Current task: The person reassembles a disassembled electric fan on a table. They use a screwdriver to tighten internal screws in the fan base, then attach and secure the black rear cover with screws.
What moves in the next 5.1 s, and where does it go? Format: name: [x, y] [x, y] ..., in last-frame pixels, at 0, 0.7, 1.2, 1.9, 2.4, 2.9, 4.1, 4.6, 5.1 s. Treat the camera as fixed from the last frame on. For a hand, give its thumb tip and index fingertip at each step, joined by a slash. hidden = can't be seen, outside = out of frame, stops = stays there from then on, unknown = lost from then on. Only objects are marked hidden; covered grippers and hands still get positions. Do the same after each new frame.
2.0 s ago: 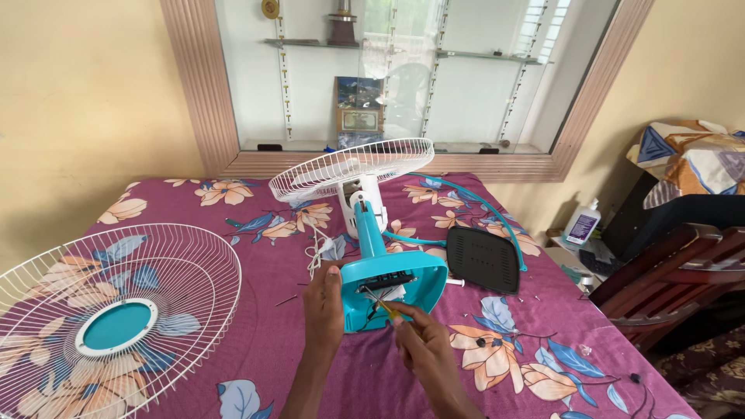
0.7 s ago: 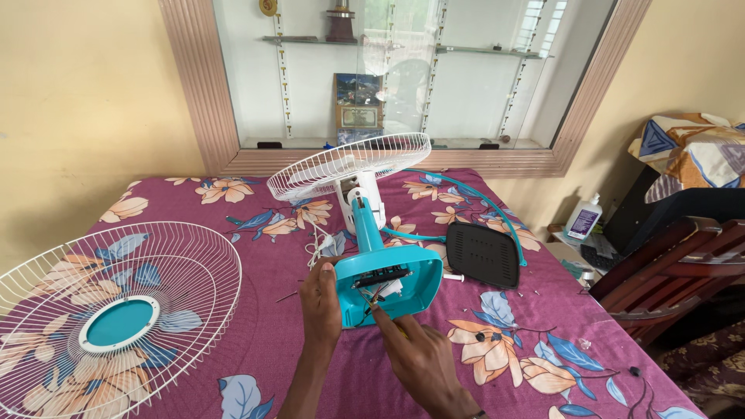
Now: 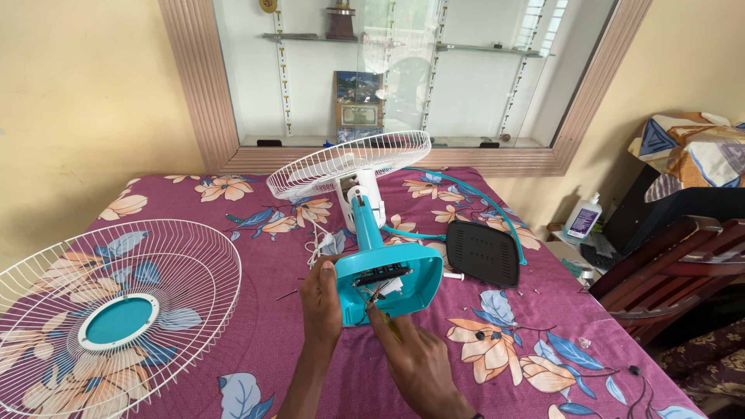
right hand: [392, 335]/[376, 308] [378, 334]/[374, 305] [378, 326]/[373, 316] [385, 323]/[376, 317] [386, 328]/[381, 306] [383, 327]/[379, 305] [372, 328]/[372, 309] [374, 324]/[370, 313] [396, 324]/[389, 315]

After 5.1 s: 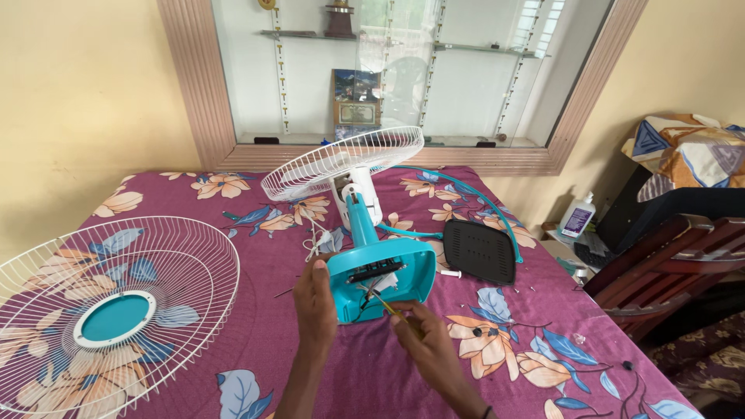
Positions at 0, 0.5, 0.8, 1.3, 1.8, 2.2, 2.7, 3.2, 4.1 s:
yellow-handled screwdriver: [390, 310] [446, 323] [435, 323] [422, 306] [412, 320] [420, 323] [420, 322] [413, 326] [409, 322]
left hand: [318, 263]/[342, 261] [308, 288]/[322, 273] [374, 306]/[306, 277] [370, 291]/[280, 278] [363, 294]/[285, 273] [362, 289]/[307, 260] [365, 293]/[340, 272] [365, 296]/[340, 281] [364, 296]/[343, 283]
right hand: [395, 320]/[388, 312] [449, 335]/[444, 320] [434, 332]/[431, 315] [421, 309]/[417, 296] [408, 323]/[415, 316] [419, 333]/[425, 317] [420, 334]/[422, 312] [412, 335]/[412, 316] [410, 333]/[408, 317]

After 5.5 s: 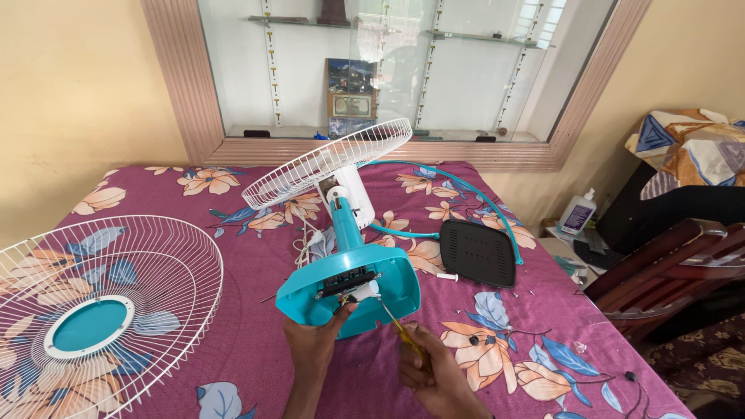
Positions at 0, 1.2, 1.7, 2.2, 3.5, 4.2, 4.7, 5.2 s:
yellow-handled screwdriver: [403, 332] [397, 336] [398, 334] [398, 334] [390, 328] [393, 321] stops
right hand: [415, 330]/[406, 335] [398, 345]/[399, 327] [400, 343]/[401, 328] [399, 342]/[399, 325] [406, 328]/[394, 333] [399, 339]/[398, 323] stops

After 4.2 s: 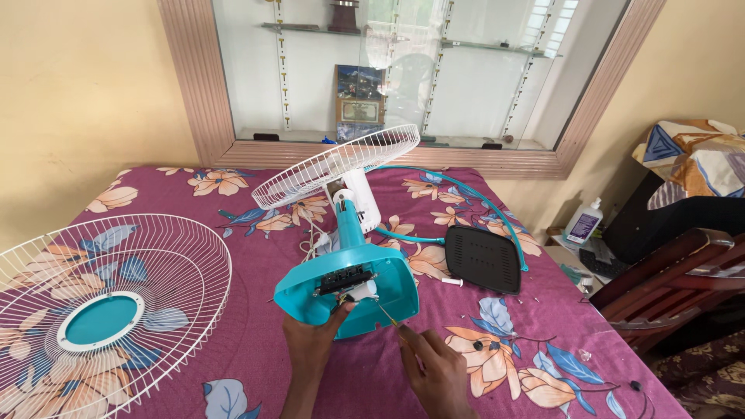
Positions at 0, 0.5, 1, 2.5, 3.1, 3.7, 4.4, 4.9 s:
right hand: [402, 343]/[402, 327] [403, 344]/[401, 326] [401, 344]/[399, 325] [413, 331]/[398, 331] [414, 326]/[407, 332] [405, 344]/[404, 329] [404, 344]/[403, 327] [398, 346]/[399, 325]

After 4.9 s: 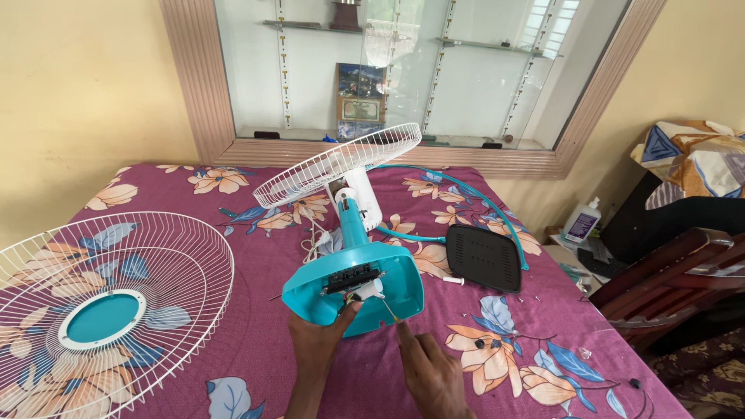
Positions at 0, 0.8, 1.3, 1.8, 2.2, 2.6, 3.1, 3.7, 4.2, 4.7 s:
yellow-handled screwdriver: [398, 321] [399, 330] [413, 329] [406, 331] stops
right hand: [402, 344]/[402, 323] [411, 333]/[401, 333] [411, 338]/[417, 325] [407, 345]/[409, 330] [408, 343]/[410, 328] [406, 341]/[410, 329] [407, 339]/[407, 334] [415, 329]/[408, 337] [407, 347]/[408, 331] [404, 345]/[408, 331]

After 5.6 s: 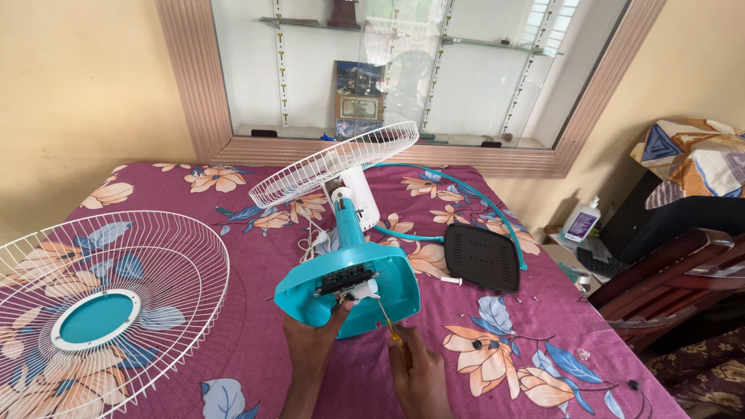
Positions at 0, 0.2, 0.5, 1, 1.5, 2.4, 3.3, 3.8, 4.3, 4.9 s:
yellow-handled screwdriver: [395, 334] [392, 331] [389, 331] [399, 329] [395, 329] [394, 321] [393, 320] [395, 326] [407, 322] [399, 324]
right hand: [394, 343]/[397, 328] [392, 339]/[391, 335] [400, 337]/[392, 338] [406, 340]/[399, 327] [398, 346]/[400, 325] [402, 344]/[399, 323] [398, 336]/[397, 314] [408, 330]/[392, 326] [410, 333]/[411, 317] [401, 339]/[402, 323]

